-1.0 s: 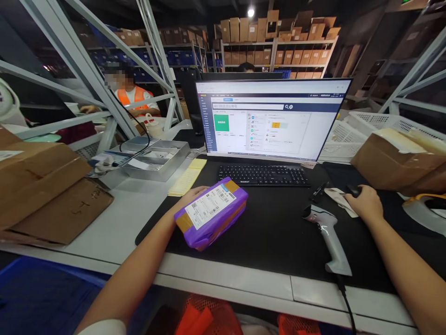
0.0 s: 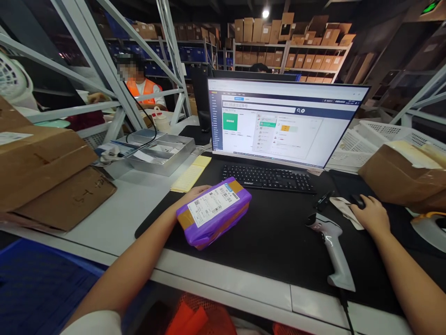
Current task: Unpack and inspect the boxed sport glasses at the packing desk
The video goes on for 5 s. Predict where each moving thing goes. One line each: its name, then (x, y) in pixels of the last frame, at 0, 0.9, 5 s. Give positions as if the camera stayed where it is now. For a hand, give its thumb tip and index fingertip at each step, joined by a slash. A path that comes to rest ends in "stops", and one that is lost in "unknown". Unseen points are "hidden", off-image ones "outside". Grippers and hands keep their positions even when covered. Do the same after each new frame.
left hand: (216, 195)/(218, 192) (178, 289)/outside outside/(267, 284)

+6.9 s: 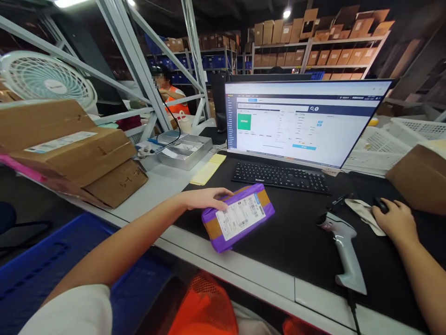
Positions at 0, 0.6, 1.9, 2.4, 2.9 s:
purple wrapped parcel: (238, 217) (218, 204) (235, 183) (238, 187) (225, 177)
black computer mouse: (383, 205) (384, 205) (366, 205) stops
left hand: (227, 210)/(234, 196) (216, 197)/(225, 191) (228, 195)/(212, 169) (218, 182)/(228, 181) (205, 176)/(217, 175)
right hand: (373, 202)/(381, 199) (382, 201)/(396, 198) unknown

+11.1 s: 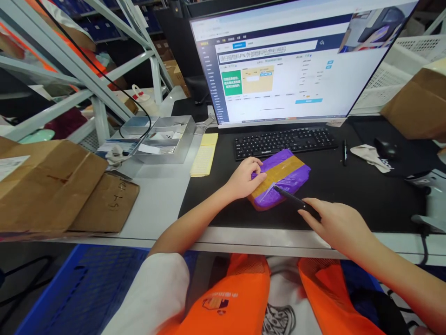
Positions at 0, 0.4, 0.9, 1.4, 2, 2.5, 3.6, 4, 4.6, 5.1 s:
black utility knife: (295, 201) (296, 199) (289, 197) (284, 198) (283, 199) (310, 199) (294, 199) (289, 193) (285, 191) (316, 177)
left hand: (266, 175)/(259, 177) (278, 196)/(265, 160) (279, 199)/(266, 161) (278, 192)/(265, 168) (277, 188)/(267, 167) (275, 190)/(265, 166) (271, 185)/(264, 188) (271, 184)/(266, 189) (271, 183)/(266, 190) (271, 185)/(267, 186)
right hand: (302, 209)/(304, 202) (304, 206)/(308, 202) (295, 206)/(294, 201) (289, 204)/(287, 198) (285, 203)/(284, 200) (316, 197)/(318, 197) (302, 206)/(302, 204) (298, 202)/(299, 200) (290, 199)/(289, 197) (318, 194)/(319, 195)

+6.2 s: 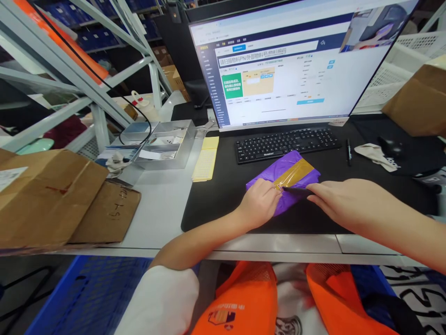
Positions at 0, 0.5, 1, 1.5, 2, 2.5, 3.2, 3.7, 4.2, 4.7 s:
black utility knife: (298, 191) (293, 195) (289, 193) (289, 192) (294, 194) (366, 184) (291, 187) (290, 189) (328, 168) (284, 185)
left hand: (282, 195)/(280, 198) (281, 193)/(279, 196) (279, 191)/(277, 194) (280, 190)/(276, 194) (281, 191)/(277, 195) (279, 185)/(276, 191) (276, 194)/(275, 195) (275, 196)/(274, 196) (274, 193)/(273, 194) (274, 199)/(271, 201)
right hand: (309, 198)/(312, 194) (297, 201)/(302, 201) (291, 198)/(291, 191) (290, 197)/(286, 189) (296, 201)/(290, 191) (360, 204)/(364, 182) (302, 195)/(296, 187) (295, 193)/(285, 185) (327, 188)/(319, 177) (293, 189)/(286, 186)

